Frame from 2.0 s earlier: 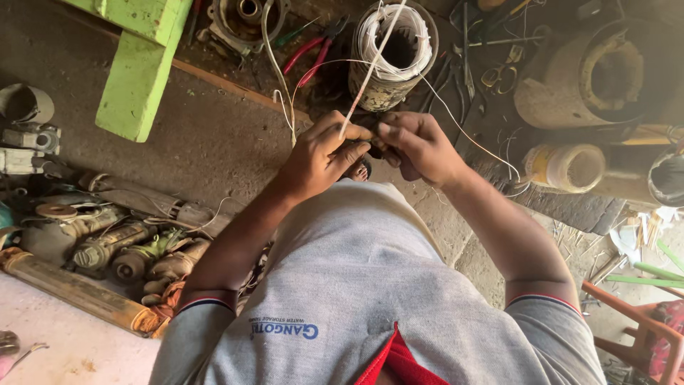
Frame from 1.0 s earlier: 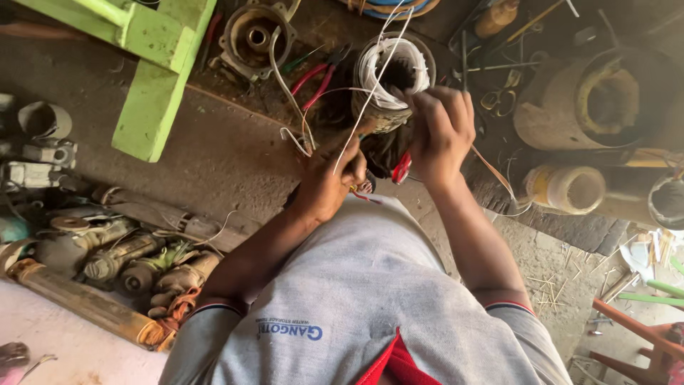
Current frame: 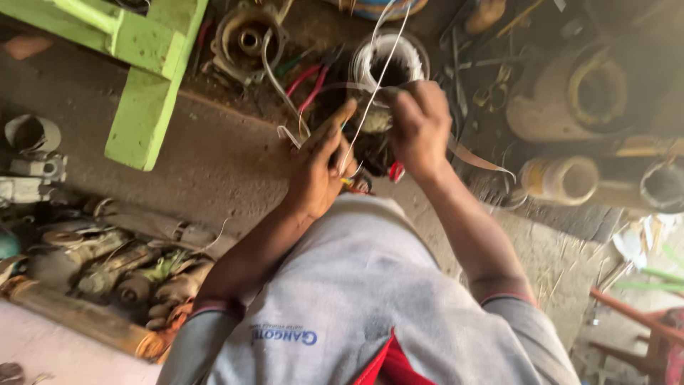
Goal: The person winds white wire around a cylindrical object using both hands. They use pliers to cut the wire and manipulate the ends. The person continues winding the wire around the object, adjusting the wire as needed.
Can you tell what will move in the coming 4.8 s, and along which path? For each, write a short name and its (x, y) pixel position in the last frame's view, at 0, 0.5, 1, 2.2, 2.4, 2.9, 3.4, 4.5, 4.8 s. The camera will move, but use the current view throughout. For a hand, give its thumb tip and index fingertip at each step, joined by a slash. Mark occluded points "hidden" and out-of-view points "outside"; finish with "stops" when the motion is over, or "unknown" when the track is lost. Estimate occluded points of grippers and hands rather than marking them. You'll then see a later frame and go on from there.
left hand: (338, 128)/(356, 104) (347, 134)/(360, 106) (343, 140)/(361, 116) (350, 143)/(372, 120) (344, 143)/(352, 137) (351, 148)/(355, 156) (352, 149)/(364, 138) (346, 141)/(364, 145) (350, 147)/(359, 155)
right hand: (403, 121)/(389, 100) (392, 121)/(383, 107) (384, 134)/(378, 119) (407, 113)/(399, 97) (394, 142)/(403, 134) (376, 154)/(367, 145) (398, 124)/(407, 105) (379, 131)/(372, 120) (376, 135)/(378, 124)

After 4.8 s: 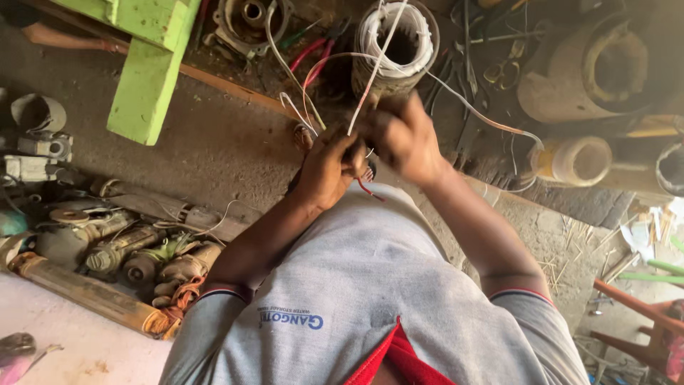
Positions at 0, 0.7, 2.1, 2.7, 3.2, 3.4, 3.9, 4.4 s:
grey cable with red, yellow and blue cores: (310, 107) (304, 115) (308, 104) (304, 93) (298, 105) (303, 108) (301, 107) (296, 99)
left hand: (352, 134)/(362, 143) (338, 128)/(370, 109) (353, 132)/(349, 161) (359, 129)/(371, 111) (354, 130)/(364, 109) (356, 131)/(367, 113) (349, 133)/(365, 116) (342, 133)/(345, 124)
right hand: (379, 121)/(382, 110) (411, 91)/(408, 79) (384, 118)/(377, 107) (381, 130)/(378, 116) (375, 117)/(372, 101) (401, 101)/(395, 91) (396, 117)/(385, 98) (399, 117)/(407, 108)

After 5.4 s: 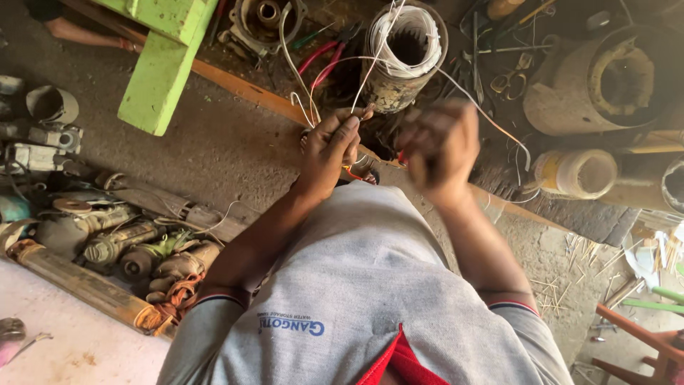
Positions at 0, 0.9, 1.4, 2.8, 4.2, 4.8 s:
grey cable with red, yellow and blue cores: (310, 101) (307, 92) (322, 111) (322, 98) (323, 79) (324, 84)
left hand: (354, 124)/(369, 114) (333, 99)/(349, 102) (227, 31)/(253, 36) (390, 122)/(408, 115) (376, 126)/(395, 109) (378, 124)/(401, 109)
right hand: (394, 119)/(410, 114) (362, 167)/(365, 143) (373, 157)/(379, 152) (428, 146)/(435, 131) (409, 123)/(410, 102) (405, 117)/(402, 104)

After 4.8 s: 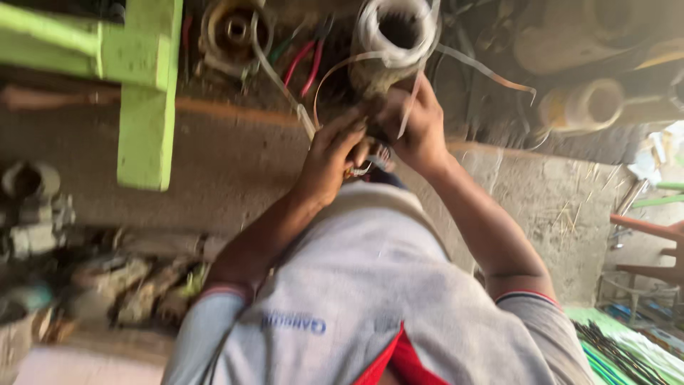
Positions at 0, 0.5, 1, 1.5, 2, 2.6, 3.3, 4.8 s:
left hand: (357, 130)/(377, 109) (355, 134)/(374, 113) (356, 142)/(368, 118) (359, 141)/(365, 139) (361, 135)/(373, 126) (355, 130)/(372, 119) (353, 134)/(373, 120) (363, 140)/(378, 126)
right hand: (383, 115)/(376, 105) (382, 115)/(372, 106) (414, 101)/(408, 81) (381, 150)/(379, 136) (404, 107)/(416, 86) (404, 105)/(397, 86) (390, 111)/(387, 96) (394, 120)/(389, 105)

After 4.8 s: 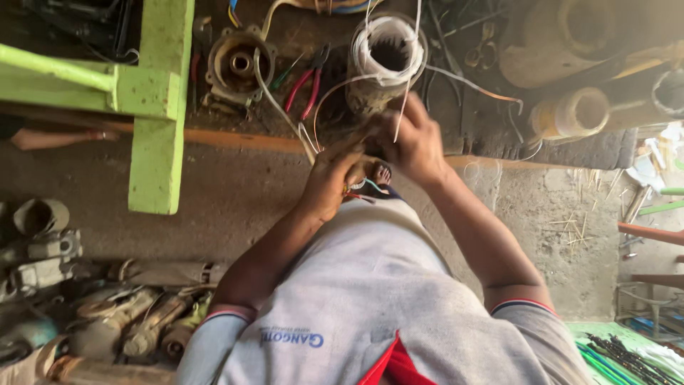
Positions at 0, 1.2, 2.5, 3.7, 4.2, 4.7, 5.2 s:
grey cable with red, yellow and blue cores: (293, 125) (296, 118) (267, 138) (274, 130) (270, 131) (268, 131) (267, 138)
left hand: (359, 147)/(373, 133) (353, 139)/(371, 121) (343, 149)/(342, 135) (323, 139)/(339, 122) (315, 136)/(336, 119) (322, 139)/(327, 135) (342, 158)/(343, 148)
right hand: (388, 126)/(382, 112) (397, 92)/(399, 82) (358, 125)/(359, 107) (354, 118)/(364, 122) (353, 99)/(364, 100) (344, 144)/(355, 126) (354, 138)/(355, 120)

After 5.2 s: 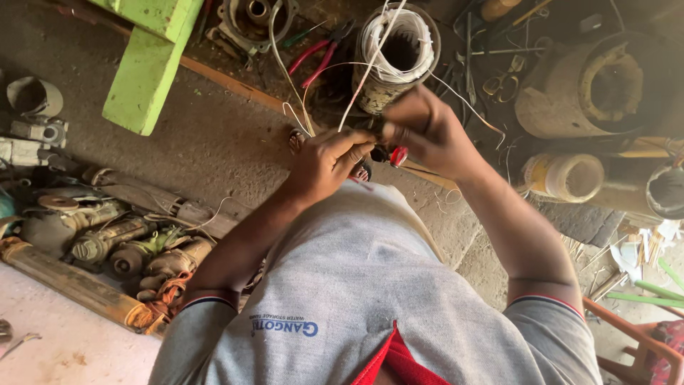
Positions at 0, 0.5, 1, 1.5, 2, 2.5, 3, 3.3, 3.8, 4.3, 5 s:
grey cable with red, yellow and blue cores: (300, 103) (306, 102) (309, 103) (307, 102) (313, 100) (308, 105) (301, 113) (310, 103) (314, 107) (313, 115) (306, 109)
left hand: (369, 147)/(372, 138) (359, 128)/(378, 116) (353, 132)/(374, 115) (350, 124)/(373, 108) (349, 128)/(368, 120) (359, 128)/(381, 106) (360, 135)/(375, 109) (353, 129)/(358, 152) (354, 136)/(369, 126) (345, 143)/(373, 123) (370, 144)/(373, 131)
right hand: (390, 131)/(395, 114) (402, 100)/(404, 98) (407, 89)/(405, 84) (393, 93)/(402, 88) (382, 110)/(389, 100) (400, 107)/(412, 102) (389, 103)/(391, 102) (390, 99)/(396, 97) (385, 99)/(392, 93) (400, 100)/(399, 100) (388, 125)/(388, 119)

